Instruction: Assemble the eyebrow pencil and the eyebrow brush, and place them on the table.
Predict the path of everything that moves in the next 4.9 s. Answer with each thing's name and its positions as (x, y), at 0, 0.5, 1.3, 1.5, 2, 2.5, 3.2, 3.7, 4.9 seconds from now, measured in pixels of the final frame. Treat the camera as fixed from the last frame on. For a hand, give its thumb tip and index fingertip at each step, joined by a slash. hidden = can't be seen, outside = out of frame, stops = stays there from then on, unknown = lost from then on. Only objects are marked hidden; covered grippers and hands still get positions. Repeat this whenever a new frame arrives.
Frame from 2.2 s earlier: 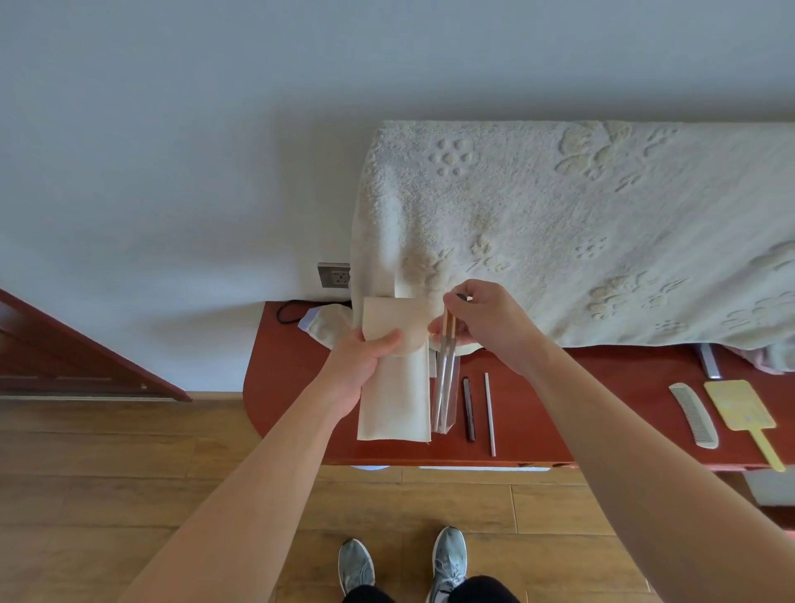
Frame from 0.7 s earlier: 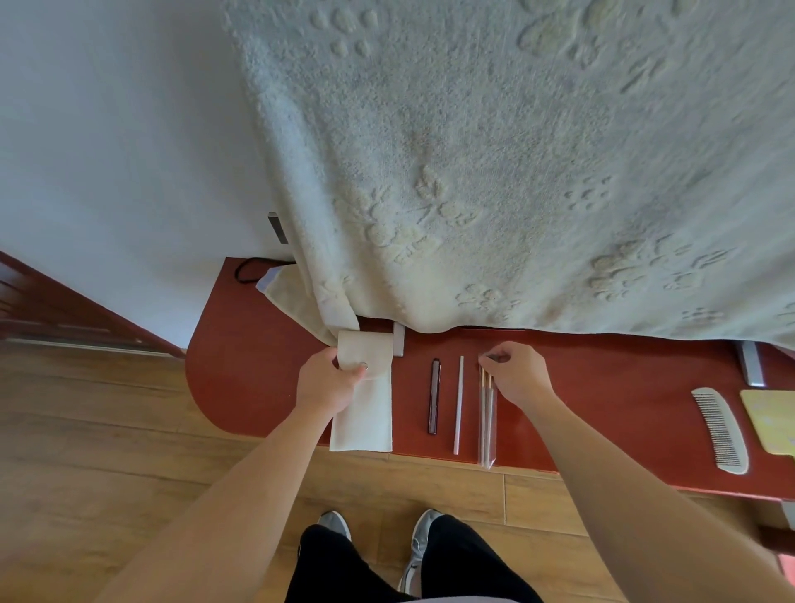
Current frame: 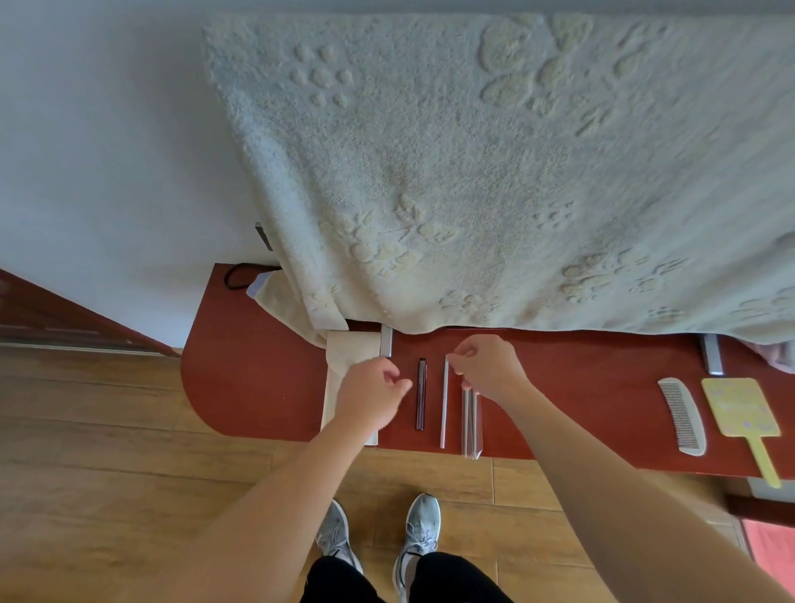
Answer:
dark eyebrow pencil: (421, 394) (421, 380) (398, 348) (405, 354) (421, 378) (402, 386) (362, 380) (356, 393) (417, 386)
short dark pencil cap: hidden hidden hidden hidden hidden (419, 346) (401, 364) (391, 386) hidden
left hand: (407, 378)/(398, 374) (423, 394)/(409, 405) (410, 360)/(401, 351) (395, 349)/(369, 318) (425, 385)/(425, 379) (407, 380)/(411, 399) (368, 373)/(371, 387) (364, 385)/(364, 404) (428, 388)/(413, 383)
right hand: (452, 354)/(456, 359) (436, 365)/(437, 372) (427, 371)/(422, 369) (439, 369)/(435, 365) (436, 362)/(432, 354) (413, 351)/(414, 359) (396, 367)/(404, 367) (381, 390)/(396, 385) (453, 373)/(457, 383)

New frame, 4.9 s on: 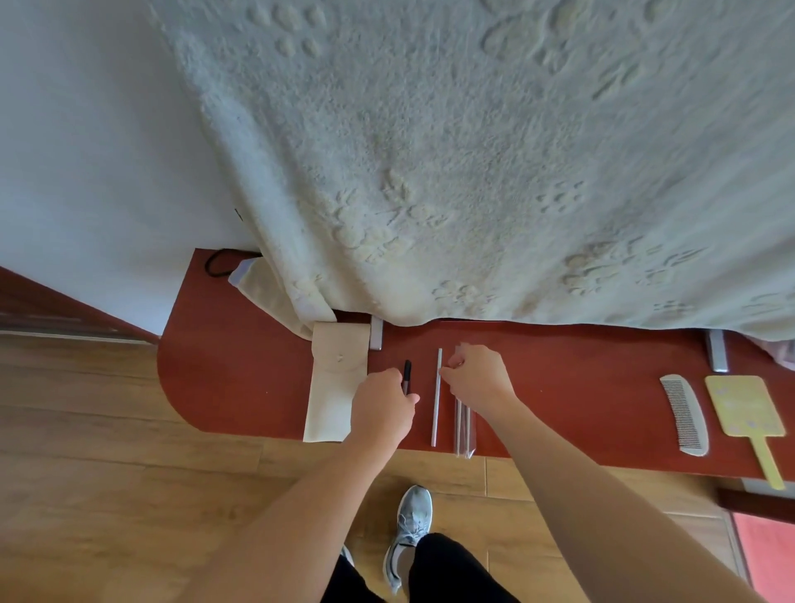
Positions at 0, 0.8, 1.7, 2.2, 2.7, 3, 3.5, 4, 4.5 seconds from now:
dark eyebrow pencil: (406, 383) (390, 408) (390, 408) (390, 408) (390, 408) (390, 408) hidden hidden hidden
thin pale pink eyebrow brush: (436, 397) (414, 376) (404, 425) (361, 384) (349, 386) (370, 386) (432, 390) (436, 395) (437, 423)
small pale pink cap: hidden hidden (455, 333) (404, 355) (386, 370) (386, 371) (386, 372) (386, 374) hidden
left hand: (419, 384)/(403, 378) (418, 369)/(411, 371) (406, 418)/(412, 421) (364, 377)/(369, 382) (353, 376)/(359, 381) (377, 378)/(378, 380) (442, 382)/(431, 393) (446, 385)/(432, 386) (458, 353)/(449, 336)
right hand: (446, 369)/(450, 379) (423, 348)/(422, 352) (454, 324)/(454, 329) (406, 358)/(407, 359) (392, 373)/(394, 381) (410, 352)/(408, 356) (476, 375)/(470, 385) (483, 378)/(477, 381) (509, 368)/(520, 356)

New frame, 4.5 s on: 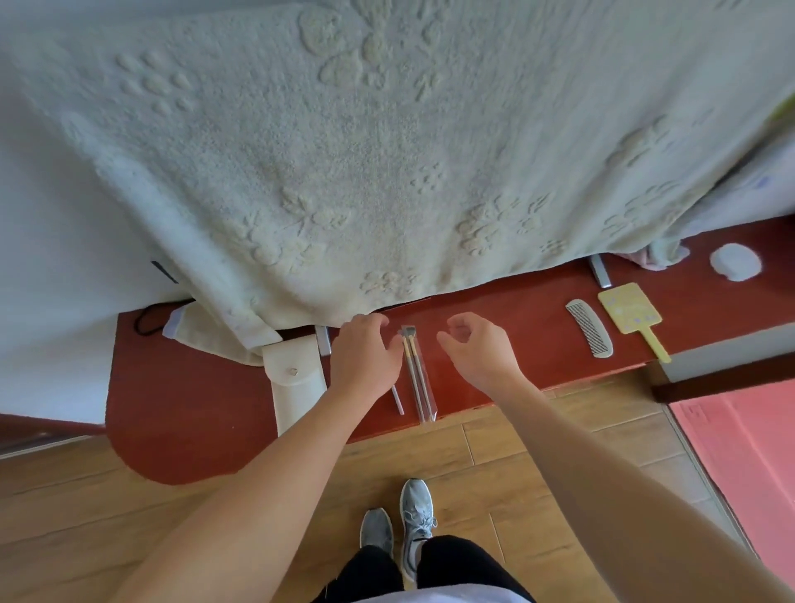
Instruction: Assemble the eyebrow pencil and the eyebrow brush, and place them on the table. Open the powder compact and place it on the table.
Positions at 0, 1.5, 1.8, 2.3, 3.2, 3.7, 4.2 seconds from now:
left hand: (397, 331)/(386, 320) outside/(772, 245) outside/(765, 225) (764, 284)/(721, 239) (745, 285)/(717, 248) (749, 286)/(710, 252) (743, 285)/(707, 248)
right hand: (442, 330)/(450, 319) outside outside (769, 277)/(746, 233) (753, 280)/(732, 244) (729, 275)/(737, 253) (756, 281)/(731, 250)

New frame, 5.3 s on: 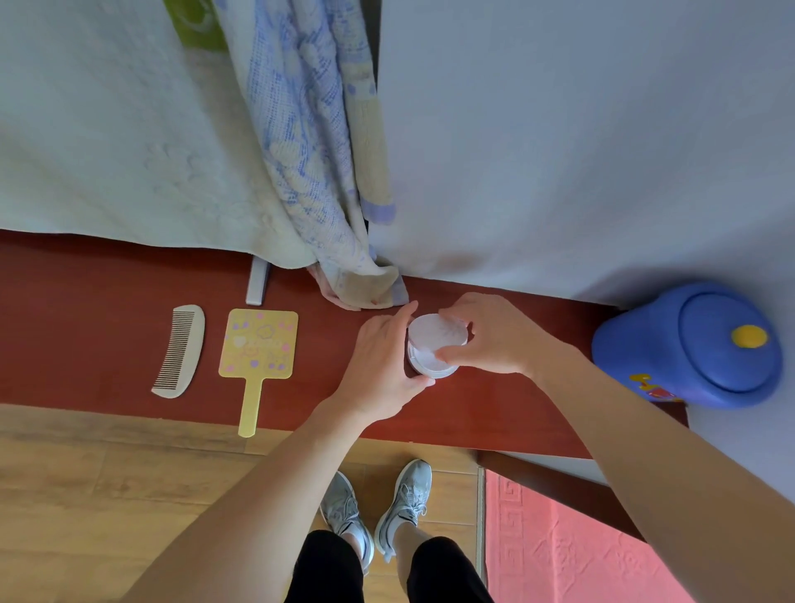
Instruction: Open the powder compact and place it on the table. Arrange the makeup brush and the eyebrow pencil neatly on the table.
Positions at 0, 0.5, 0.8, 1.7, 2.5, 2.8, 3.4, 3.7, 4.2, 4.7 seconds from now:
left hand: (438, 375)/(412, 300) (428, 382)/(403, 310) (427, 384)/(404, 310) (431, 390)/(397, 301) (385, 360)/(358, 291) (338, 356)/(325, 309) (74, 491)/(61, 401) outside unknown
right hand: (437, 354)/(446, 330) (437, 301)/(475, 327) (439, 292)/(459, 322) (460, 295)/(458, 299) (463, 337)/(499, 269) (468, 353)/(498, 278) (341, 460)/(350, 351) outside/(84, 437) outside outside

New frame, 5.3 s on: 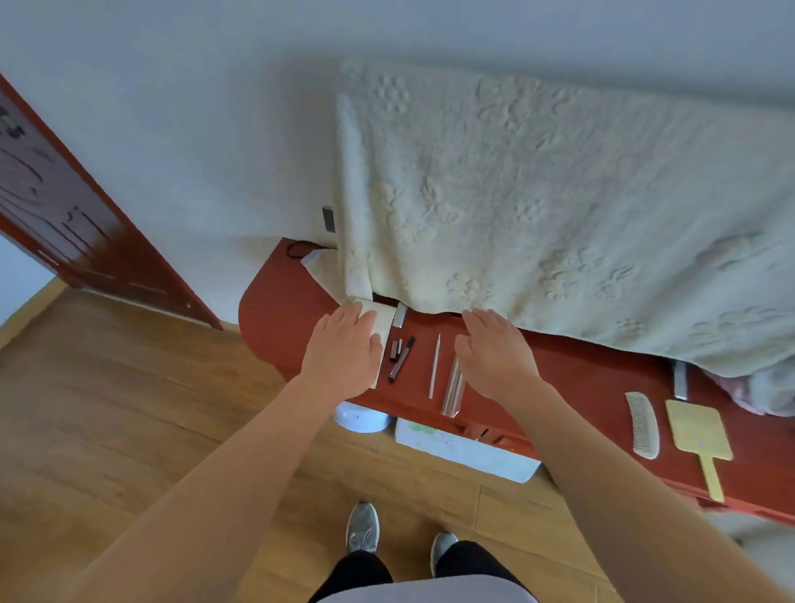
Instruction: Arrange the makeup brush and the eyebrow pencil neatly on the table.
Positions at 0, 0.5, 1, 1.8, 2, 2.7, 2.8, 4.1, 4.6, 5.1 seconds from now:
narrow makeup brush in clear sleeve: (450, 387) (450, 387) (450, 387) (456, 373) (457, 374) (475, 377) (480, 378) (486, 372) (484, 360) (484, 360)
wide makeup brush in clear sleeve: (457, 389) (457, 389) (457, 389) (465, 375) (470, 376) (497, 379) (502, 379) (506, 368) stops
dark eyebrow pencil: (401, 359) (401, 359) (401, 359) (401, 359) (401, 359) (401, 359) (401, 359) (401, 359) (406, 355) (427, 360)
thin pale pink eyebrow brush: (435, 366) (435, 366) (435, 366) (435, 366) (435, 366) (435, 366) (435, 366) (435, 366) (437, 358) (458, 358)
left hand: (373, 333)/(369, 313) (419, 322)/(418, 309) (448, 363)/(447, 346) (452, 385)/(455, 361) (459, 387)/(459, 362) (480, 388)/(478, 366) (485, 389)/(484, 367) (463, 365)/(458, 347) (406, 356)/(402, 349) (431, 362)/(425, 357)
right hand: (465, 335)/(465, 313) (471, 343)/(478, 336) (452, 374)/(462, 362) (467, 384)/(467, 369) (471, 385)/(471, 370) (499, 392)/(495, 378) (504, 393)/(500, 382) (487, 373)/(484, 368) (436, 368)/(439, 374) (458, 375)/(458, 383)

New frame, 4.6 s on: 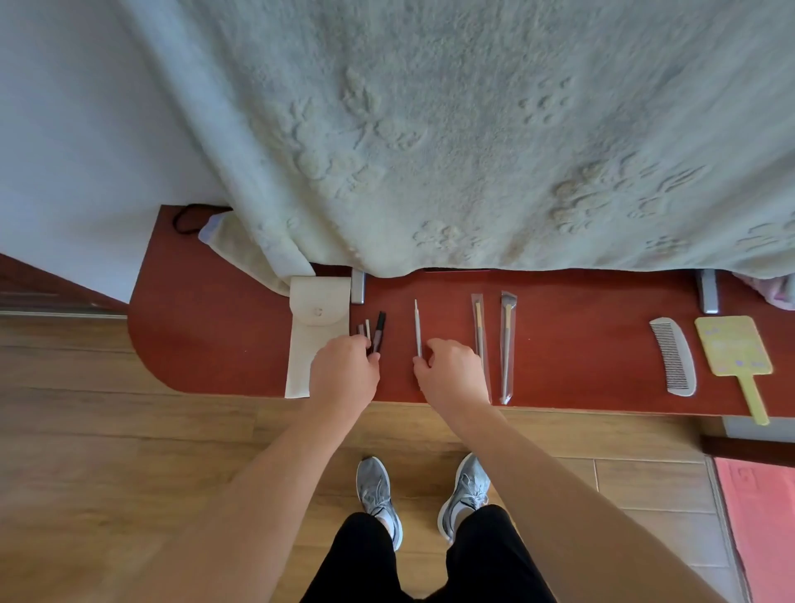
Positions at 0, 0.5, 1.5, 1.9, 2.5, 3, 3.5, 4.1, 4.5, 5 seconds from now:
narrow makeup brush in clear sleeve: (481, 346) (481, 346) (481, 346) (481, 346) (490, 339) (504, 339) (468, 316) stops
dark eyebrow pencil: (378, 341) (408, 338) (453, 341) (451, 342) (449, 343) (450, 341) (448, 351) (446, 363) stops
thin pale pink eyebrow brush: (419, 338) (450, 333) (486, 336) (487, 336) (471, 343) stops
short dark pencil cap: (361, 332) (361, 332) (361, 332) (361, 332) (361, 332) (361, 332) (361, 332) (379, 330) (417, 344) (432, 351)
small pale pink cap: (368, 328) (368, 328) (368, 328) (368, 328) (368, 328) (368, 328) (368, 328) (391, 317) (419, 313) (427, 319)
left hand: (378, 348)/(371, 336) (413, 346)/(403, 338) (454, 348)/(443, 335) (452, 346)/(443, 335) (453, 347)/(442, 335) (453, 347)/(441, 334) (389, 332)/(384, 325) (390, 342)/(389, 348) (419, 349)/(417, 336) (426, 357)/(428, 345)
right hand: (420, 352)/(425, 357) (450, 352)/(452, 361) (471, 356)/(473, 367) (469, 355)/(471, 366) (484, 349)/(484, 361) (487, 349)/(488, 362) (410, 332)/(408, 306) (403, 325)/(392, 313) (424, 316)/(416, 304) (426, 325)/(418, 306)

